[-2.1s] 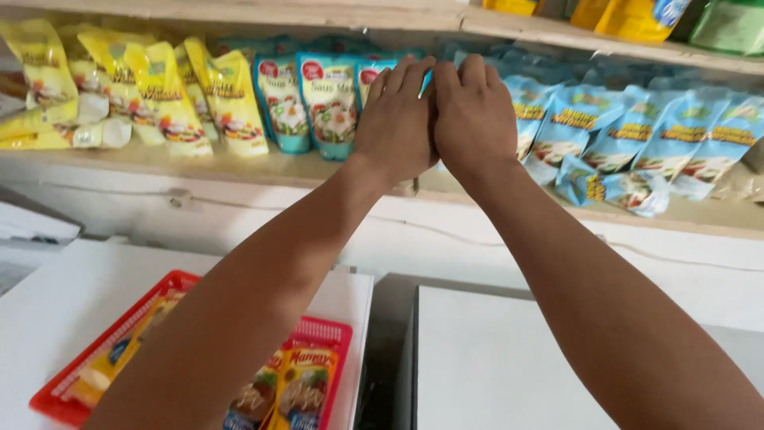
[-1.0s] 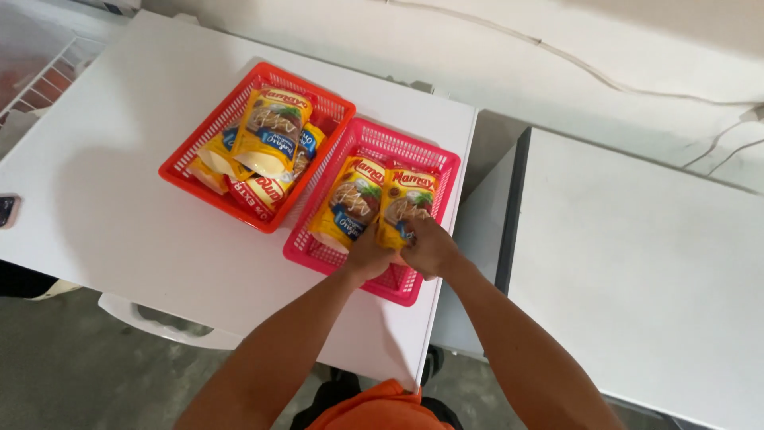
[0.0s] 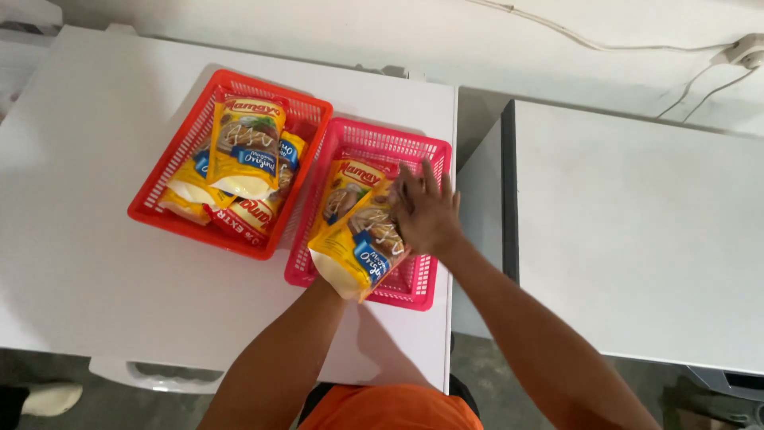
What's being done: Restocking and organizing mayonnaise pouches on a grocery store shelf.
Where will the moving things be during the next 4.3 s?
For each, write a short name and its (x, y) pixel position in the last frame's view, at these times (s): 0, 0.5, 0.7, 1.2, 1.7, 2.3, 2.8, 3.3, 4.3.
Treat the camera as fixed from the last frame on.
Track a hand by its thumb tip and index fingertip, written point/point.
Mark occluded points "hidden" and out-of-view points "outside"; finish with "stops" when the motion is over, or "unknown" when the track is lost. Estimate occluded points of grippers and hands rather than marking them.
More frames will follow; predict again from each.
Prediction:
yellow Mamayo mayonnaise pouch: (362, 241) (352, 248) (354, 246) (352, 248) (362, 258) (348, 229) (356, 219) (369, 237) (401, 208)
small pale pink cloth: hidden (374, 170) (377, 181) (398, 186) (343, 199) (393, 180) (386, 196) (412, 197) (384, 243)
left hand: (340, 194)/(377, 191) (321, 217)/(352, 215) (316, 217)/(347, 216) (323, 225)/(353, 225) (324, 236)/(354, 237) (331, 241)/(360, 244) (355, 215)/(385, 221) (358, 193)/(391, 200) (326, 161)/(362, 165)
right hand: (391, 193)/(401, 160) (376, 183)/(380, 161) (348, 229)/(348, 200) (370, 219)/(370, 191) (357, 216)/(377, 183) (405, 188)/(403, 171) (374, 233)/(375, 217) (419, 186)/(423, 184) (446, 186)/(432, 186)

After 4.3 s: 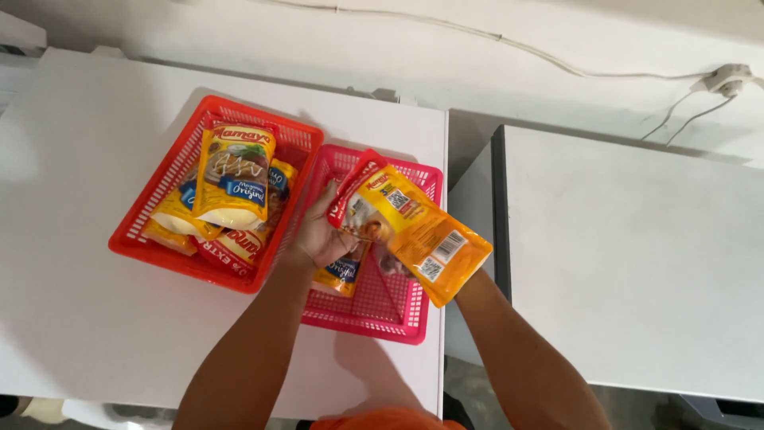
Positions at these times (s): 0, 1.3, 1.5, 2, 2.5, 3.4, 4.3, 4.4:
yellow Mamayo mayonnaise pouch: (408, 227) (372, 153) (396, 181) (389, 213) (381, 209) (435, 202) outside outside
small pale pink cloth: (389, 260) (381, 249) (380, 248) (399, 156) hidden hidden outside outside
left hand: (332, 177)/(369, 182) (358, 146)/(378, 159) (378, 155)/(394, 173) (378, 161)/(398, 179) (369, 166)/(375, 167) (429, 217)/(419, 185) outside outside
right hand: (454, 203)/(439, 203) (382, 200)/(404, 167) (404, 207)/(412, 191) (425, 146)/(415, 112) (381, 224)/(381, 181) (470, 162)/(456, 167) unknown

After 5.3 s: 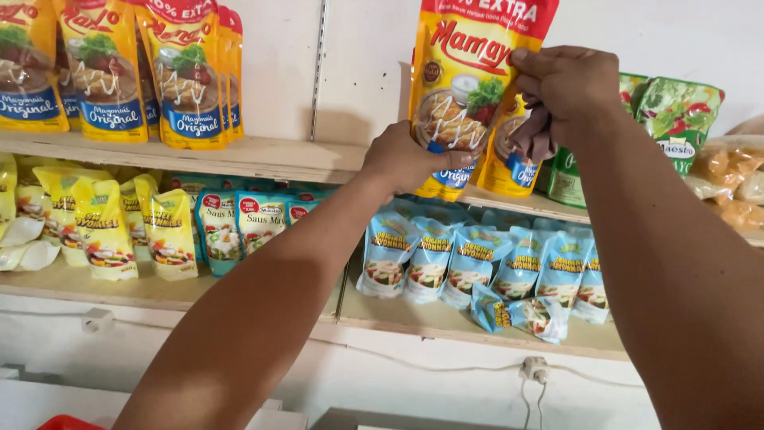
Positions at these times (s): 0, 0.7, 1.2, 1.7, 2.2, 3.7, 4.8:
yellow Mamayo mayonnaise pouch: (468, 93) (451, 92) (444, 99) (447, 99) (449, 98) (429, 149) hidden
small pale pink cloth: (534, 134) (501, 127) (493, 188) hidden hidden (452, 221) hidden
left hand: (472, 160)/(447, 135) (458, 148)/(425, 129) (447, 129)/(428, 114) (448, 129)/(415, 104) (453, 131)/(413, 106) (370, 269)/(375, 227) outside
right hand: (518, 50)/(520, 60) (487, 66)/(498, 74) (458, 163)/(463, 157) (446, 167)/(441, 168) (442, 164)/(444, 155) (386, 218)/(389, 220) outside

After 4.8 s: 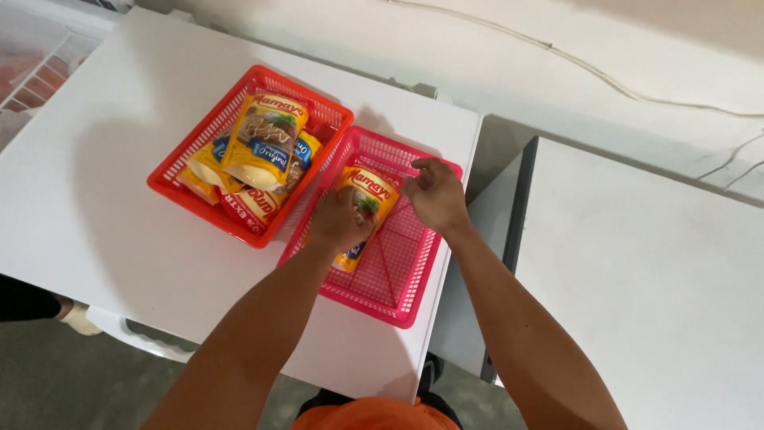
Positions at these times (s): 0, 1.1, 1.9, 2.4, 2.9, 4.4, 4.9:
yellow Mamayo mayonnaise pouch: (361, 213) (377, 240) (380, 235) (384, 243) (378, 216) (442, 140) (538, 159)
small pale pink cloth: hidden (395, 196) (377, 205) (426, 240) (392, 202) (405, 223) (422, 244)
left hand: (370, 219)/(351, 188) (377, 200)/(371, 206) (374, 190)/(390, 191) (411, 198)/(395, 194) (376, 190)/(404, 206) (422, 64)/(435, 71) (527, 80)/(528, 86)
right hand: (405, 183)/(416, 168) (393, 222)/(387, 206) (369, 234)/(368, 208) (415, 243)/(432, 241) (386, 197)/(383, 201) (430, 204)/(402, 206) (453, 216)/(426, 215)

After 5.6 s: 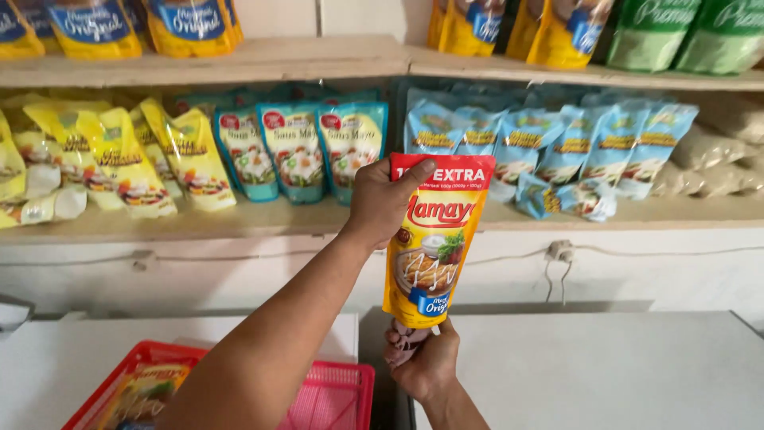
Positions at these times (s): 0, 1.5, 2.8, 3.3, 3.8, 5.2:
yellow Mamayo mayonnaise pouch: (434, 239) outside outside outside outside outside
small pale pink cloth: (406, 342) (560, 10) (530, 23) (529, 26) (530, 24) (361, 66)
left hand: (429, 164)/(432, 167) outside (523, 11)/outside (502, 39)/(483, 11) (498, 41)/(480, 15) (257, 107)/(241, 42)
right hand: (432, 309)/(408, 315) (541, 27)/(568, 30) (507, 44)/(528, 50) (509, 45)/(529, 42) (508, 45)/(529, 38) (361, 80)/(370, 61)

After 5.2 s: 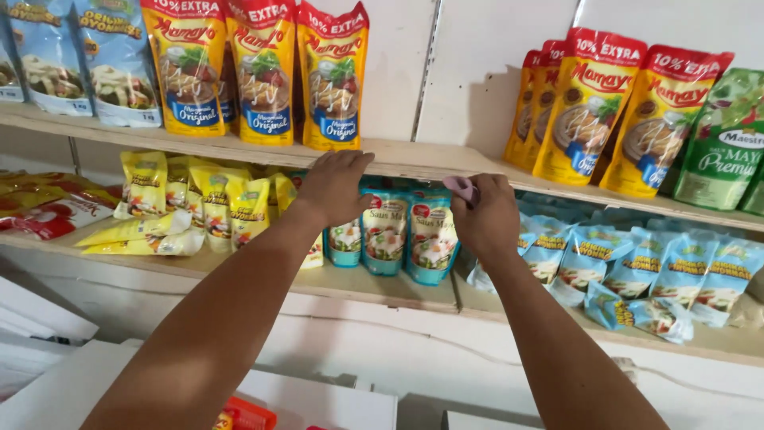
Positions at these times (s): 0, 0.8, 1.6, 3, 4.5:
small pale pink cloth: (460, 186) (392, 207) (328, 305) outside hidden
left hand: (370, 202)/(369, 157) (350, 217)/(345, 157) (287, 393)/(292, 358) outside outside
right hand: (458, 196)/(467, 184) (394, 212)/(394, 206) (337, 317)/(334, 304) outside outside

